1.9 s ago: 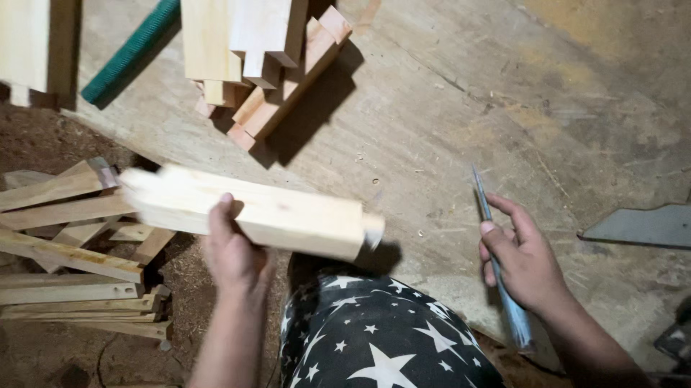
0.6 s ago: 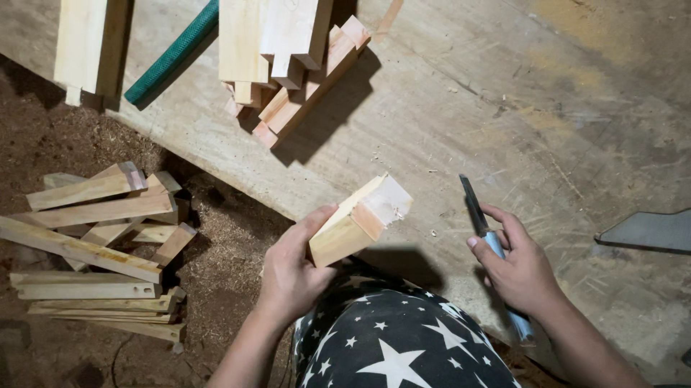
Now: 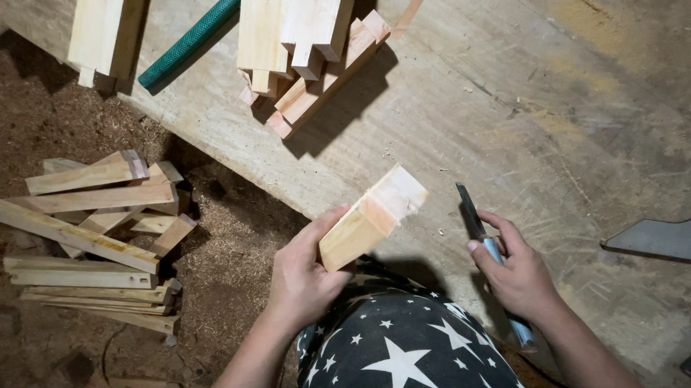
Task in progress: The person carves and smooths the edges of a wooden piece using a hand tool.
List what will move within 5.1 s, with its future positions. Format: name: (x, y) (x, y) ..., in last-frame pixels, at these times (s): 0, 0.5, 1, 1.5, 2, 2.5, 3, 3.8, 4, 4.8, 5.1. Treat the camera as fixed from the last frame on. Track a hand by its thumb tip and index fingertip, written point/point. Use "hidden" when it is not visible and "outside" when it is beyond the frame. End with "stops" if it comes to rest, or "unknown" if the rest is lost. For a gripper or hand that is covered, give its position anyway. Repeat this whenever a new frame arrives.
blue-handled chisel: (494, 260) (467, 278) (469, 282) (469, 283) (463, 279) (475, 288) (472, 288) (478, 285) (477, 286) (475, 287) (469, 286)
pale yellow wooden piece with tenons: (354, 232) (333, 237) (340, 253) (343, 258) (350, 263) (349, 259) (351, 260) (353, 258) (352, 262) stops
left hand: (347, 262)/(343, 205) (353, 256)/(346, 195) (360, 277)/(359, 207) (363, 282)/(360, 212) (368, 288)/(365, 219) (369, 279)/(365, 212) (371, 284)/(367, 213) (372, 282)/(367, 214) (370, 289)/(366, 217) stops
right hand: (470, 244)/(478, 216) (451, 250)/(439, 229) (445, 256)/(430, 239) (444, 259)/(433, 245) (435, 253)/(430, 237) (454, 252)/(446, 245) (440, 258)/(433, 249) (453, 257)/(445, 244) (447, 259)/(438, 247) (447, 261)/(434, 250) (439, 259)/(431, 249)

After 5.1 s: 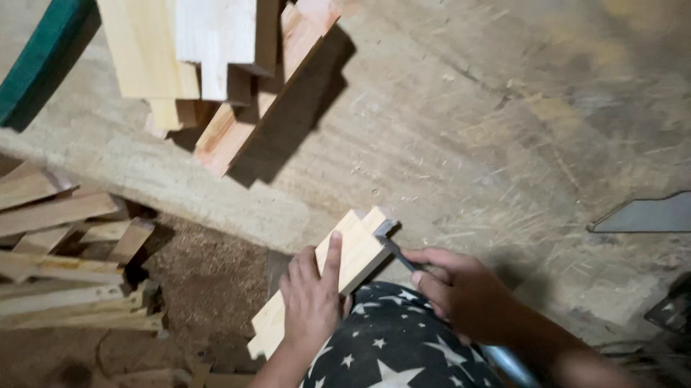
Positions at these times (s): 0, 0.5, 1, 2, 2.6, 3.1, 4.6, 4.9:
blue-handled chisel: (450, 307) (458, 309) (456, 296) (490, 280) (493, 285) (462, 294) (468, 264) (485, 228)
pale yellow wooden piece with tenons: (320, 281) (322, 279) (322, 272) (320, 275) (310, 252) (321, 255) (319, 263) (273, 266)
left hand: (349, 294)/(335, 230) (348, 294)/(331, 227) (352, 290)/(329, 226) (365, 284)/(330, 227) (333, 252)/(292, 211) (339, 267)/(321, 210) (341, 275)/(316, 219) (299, 274)/(273, 248)
right hand: (416, 280)/(408, 258) (422, 284)/(411, 265) (422, 262)/(403, 246) (466, 235)/(456, 223) (463, 247)/(457, 217) (439, 264)/(424, 234) (447, 249)/(438, 222) (480, 225)/(477, 202)

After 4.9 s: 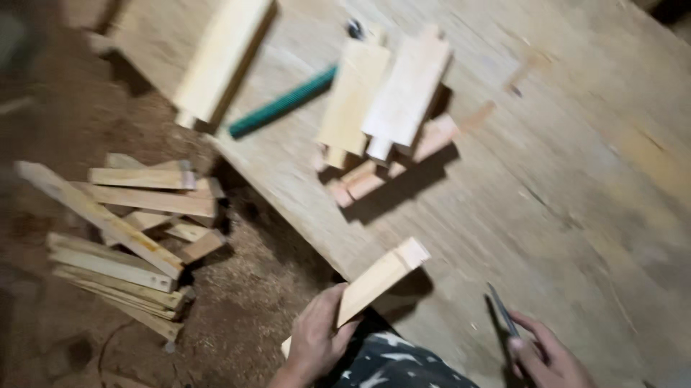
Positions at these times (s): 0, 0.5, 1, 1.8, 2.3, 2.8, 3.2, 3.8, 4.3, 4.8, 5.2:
blue-handled chisel: (515, 345) (530, 340) (512, 357) (512, 369) (500, 371) (501, 381) (481, 379) (472, 365) (474, 364) (486, 372) (475, 376)
pale yellow wooden piece with tenons: (356, 294) (185, 80) (200, 59) (200, 59) (200, 59) (200, 59) (200, 59) hidden hidden hidden hidden
whitish wooden piece with tenons: (408, 93) (408, 93) (408, 93) (405, 303) (395, 357) (391, 303) (382, 293) (383, 298) stops
left hand: (357, 317)/(347, 286) (208, 109)/(184, 99) (443, 155)/(400, 76) (399, 344)/(394, 258) outside/(387, 303) (373, 331)/(387, 268) (375, 326)/(393, 270) (382, 333)/(394, 263) (386, 339)/(399, 267) stops
right hand: (512, 339)/(510, 320) (527, 348)/(531, 328) (511, 353)/(518, 335) (500, 351)/(503, 331) (487, 346)/(493, 323) (483, 349)/(485, 329) (468, 348)/(457, 320) (455, 345)/(445, 321) (448, 340)/(443, 316) (474, 334)/(465, 316) (454, 351)/(444, 330)

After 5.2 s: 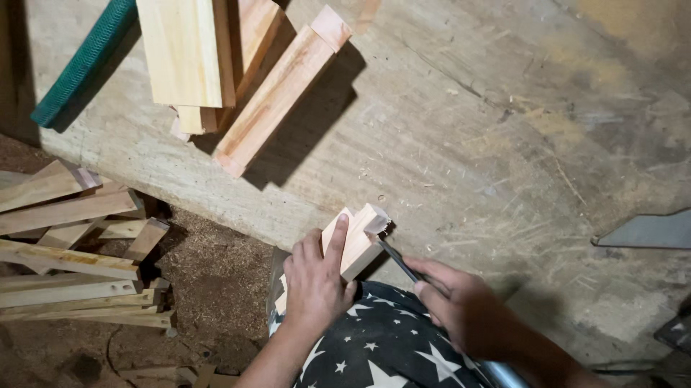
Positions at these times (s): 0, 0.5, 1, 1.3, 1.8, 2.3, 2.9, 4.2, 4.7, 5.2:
right hand: (416, 288)/(406, 263) (411, 268)/(396, 253) (402, 270)/(392, 252) (410, 263)/(398, 252) (395, 271)/(387, 253) (403, 275)/(395, 258) (398, 262)/(386, 248) (395, 265)/(386, 247) (396, 263)/(391, 247) (419, 260)/(412, 240)

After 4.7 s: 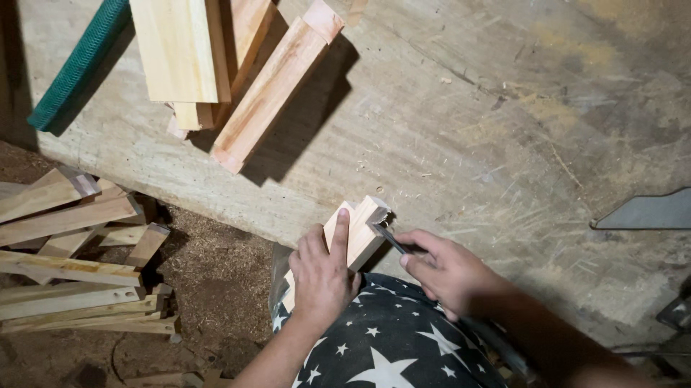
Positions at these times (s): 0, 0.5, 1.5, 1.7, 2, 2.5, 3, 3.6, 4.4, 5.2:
blue-handled chisel: (451, 293) (459, 292) (426, 266) (425, 264) (431, 260) (424, 254) (435, 231) (403, 235) (399, 233) (395, 223)
whitish wooden piece with tenons: (336, 250) (334, 246) (336, 216) (338, 214) (341, 214) (342, 213) (343, 206) (349, 210) stops
left hand: (357, 277)/(336, 210) (356, 275)/(335, 206) (347, 237)/(324, 180) (347, 238)/(325, 180) (350, 237)/(327, 181) (350, 235)/(329, 178) (350, 219)/(333, 177) (360, 215)/(337, 178) (363, 218)/(340, 179) (370, 219)/(345, 184)
right hand: (400, 257)/(395, 242) (423, 254)/(415, 235) (398, 235)/(384, 210) (401, 231)/(388, 208) (402, 226)/(386, 203) (398, 222)/(385, 202) (416, 212)/(417, 181) (386, 224)/(393, 188) (382, 221)/(391, 186) (380, 212)/(395, 179)

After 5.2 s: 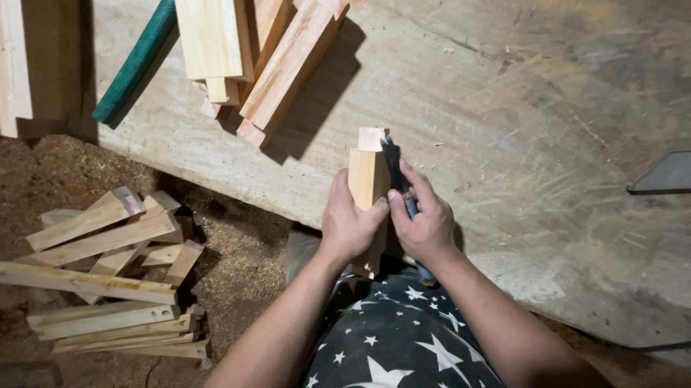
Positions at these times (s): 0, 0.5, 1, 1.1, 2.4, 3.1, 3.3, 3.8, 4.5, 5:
blue-handled chisel: (408, 205) (409, 201) (454, 222) (460, 224) (461, 236) (455, 281) (451, 276) (456, 270) (467, 276) (472, 272)
whitish wooden piece with tenons: (367, 198) (365, 198) (347, 197) (342, 195) (345, 245) (341, 241) (344, 243) (350, 241) (351, 241) (355, 248)
left hand: (384, 202)/(359, 173) (383, 199)/(359, 169) (370, 205)/(301, 171) (377, 216)/(302, 171) (338, 297)/(343, 194) (360, 272)/(338, 202) (362, 275)/(342, 201) (369, 273)/(349, 203) (374, 272)/(348, 203) (376, 274)/(351, 205)
right hand: (393, 195)/(405, 161) (395, 186)/(410, 156) (441, 204)/(451, 178) (445, 207)/(455, 182) (444, 216)/(449, 195) (420, 246)/(409, 232) (419, 247)/(407, 233) (415, 248)/(411, 236) (434, 242)/(426, 231) (418, 243)/(409, 235)

